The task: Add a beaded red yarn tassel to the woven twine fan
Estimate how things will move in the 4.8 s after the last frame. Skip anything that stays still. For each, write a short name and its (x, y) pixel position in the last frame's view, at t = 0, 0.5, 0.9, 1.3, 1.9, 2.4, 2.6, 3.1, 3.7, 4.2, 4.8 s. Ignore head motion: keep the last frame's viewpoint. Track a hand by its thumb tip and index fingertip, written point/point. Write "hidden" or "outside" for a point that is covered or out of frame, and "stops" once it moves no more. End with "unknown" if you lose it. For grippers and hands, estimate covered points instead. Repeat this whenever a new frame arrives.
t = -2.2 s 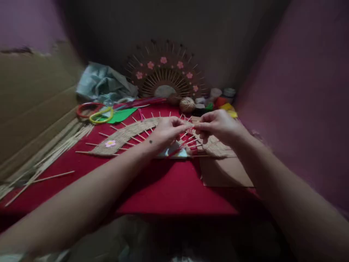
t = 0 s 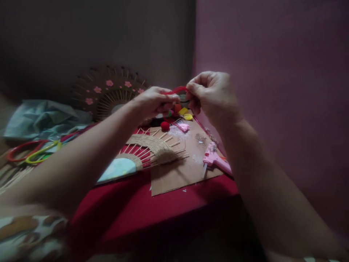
bundle of red yarn strands: (178, 90) (132, 110) (126, 123) (119, 127) (107, 128) (112, 130) (114, 130) (108, 132) (103, 136) (105, 135) (118, 158)
left hand: (181, 99)/(176, 103) (109, 122)/(109, 125) (92, 126)/(93, 136) (81, 131)/(80, 135) (62, 131)/(62, 131) (66, 129)/(62, 134) (70, 134)/(63, 135) (60, 135)/(54, 132) (56, 134)/(51, 133) (54, 128)/(62, 128) (70, 142)/(68, 138)
right hand: (187, 85)/(185, 89) (163, 99)/(160, 105) (162, 116)/(161, 119) (153, 123)/(153, 125) (145, 127)/(145, 129) (150, 127)/(148, 130) (151, 128)/(149, 130) (148, 132)/(147, 134) (141, 139)/(143, 140) (145, 136)/(144, 138) (144, 140)/(143, 143)

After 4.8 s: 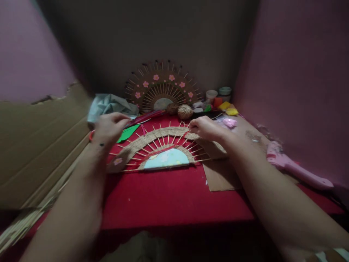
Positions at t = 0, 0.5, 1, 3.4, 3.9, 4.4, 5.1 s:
bundle of red yarn strands: (168, 146) (171, 138) (169, 114) (198, 191) (203, 129) (220, 135) (160, 143)
left hand: (135, 127)/(135, 123) (181, 139)/(178, 143) (148, 136)/(148, 137) (178, 142)/(177, 144) (160, 136)/(158, 138) (163, 143)/(162, 147) unknown
right hand: (192, 131)/(190, 134) (193, 122)/(193, 126) (194, 98)/(193, 102) (276, 230)/(271, 238) (262, 130)/(261, 137) (292, 127)/(289, 132) (194, 123)/(192, 125)

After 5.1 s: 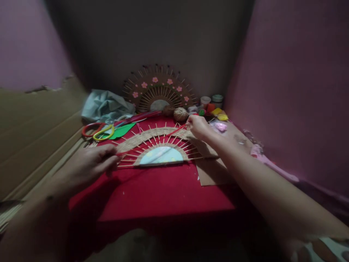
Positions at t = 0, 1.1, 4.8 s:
bundle of red yarn strands: (155, 142) (132, 155) (132, 186)
right hand: (188, 125)/(187, 126) (174, 137)/(174, 141) (188, 167)/(194, 173)

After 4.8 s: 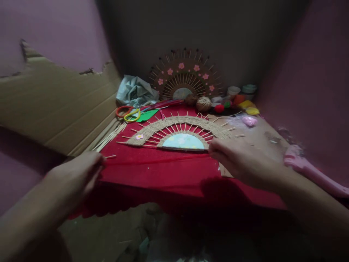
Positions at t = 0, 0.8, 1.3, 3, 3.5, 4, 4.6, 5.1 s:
bundle of red yarn strands: (157, 161) (207, 168) (208, 145) (189, 155) (190, 159) (198, 162) (199, 149) (201, 119)
right hand: (211, 154)/(218, 161) (260, 216)/(265, 233) (257, 164)/(265, 173) (233, 158)/(239, 167) (235, 159)/(240, 167) (236, 156)/(242, 166) (236, 149)/(246, 158) (231, 122)/(225, 117)

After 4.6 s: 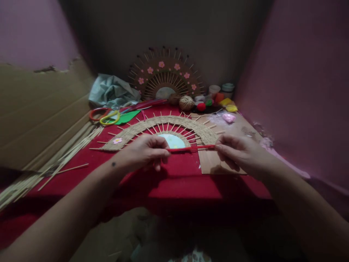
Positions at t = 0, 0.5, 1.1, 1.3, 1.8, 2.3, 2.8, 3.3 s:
bundle of red yarn strands: (177, 150) (173, 120) (178, 121) (177, 122) (175, 124) (165, 122) (143, 108) (162, 124)
left hand: (171, 156)/(167, 159) (175, 122)/(168, 123) (176, 119)/(174, 120) (174, 118)/(174, 120) (172, 118)/(174, 112) (156, 109)/(158, 101) (137, 96)/(133, 85) (167, 116)/(168, 110)
right hand: (212, 147)/(221, 155) (203, 122)/(199, 117) (171, 128)/(171, 129) (172, 130)/(173, 133) (172, 133)/(173, 139) (170, 143)/(170, 150) (181, 188)/(176, 194) (176, 128)/(177, 110)

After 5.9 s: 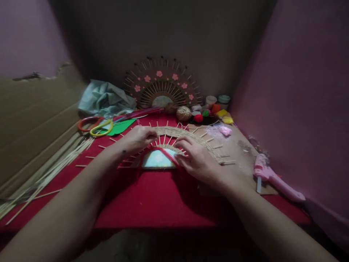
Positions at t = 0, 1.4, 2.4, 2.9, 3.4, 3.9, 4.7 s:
small red yarn ball: (198, 119) (183, 139) (183, 142) (183, 143) (193, 150) (206, 133) hidden
left hand: (156, 139)/(157, 142) (171, 141)/(175, 130) (179, 150)/(175, 152) (169, 134)/(165, 140) (157, 121)/(153, 126) (136, 115)/(133, 113) (142, 112)/(141, 114)
right hand: (177, 156)/(172, 151) (177, 146)/(184, 130) (185, 151)/(184, 136) (181, 150)/(181, 137) (193, 135)/(187, 141) (210, 127)/(208, 126) (192, 125)/(193, 115)

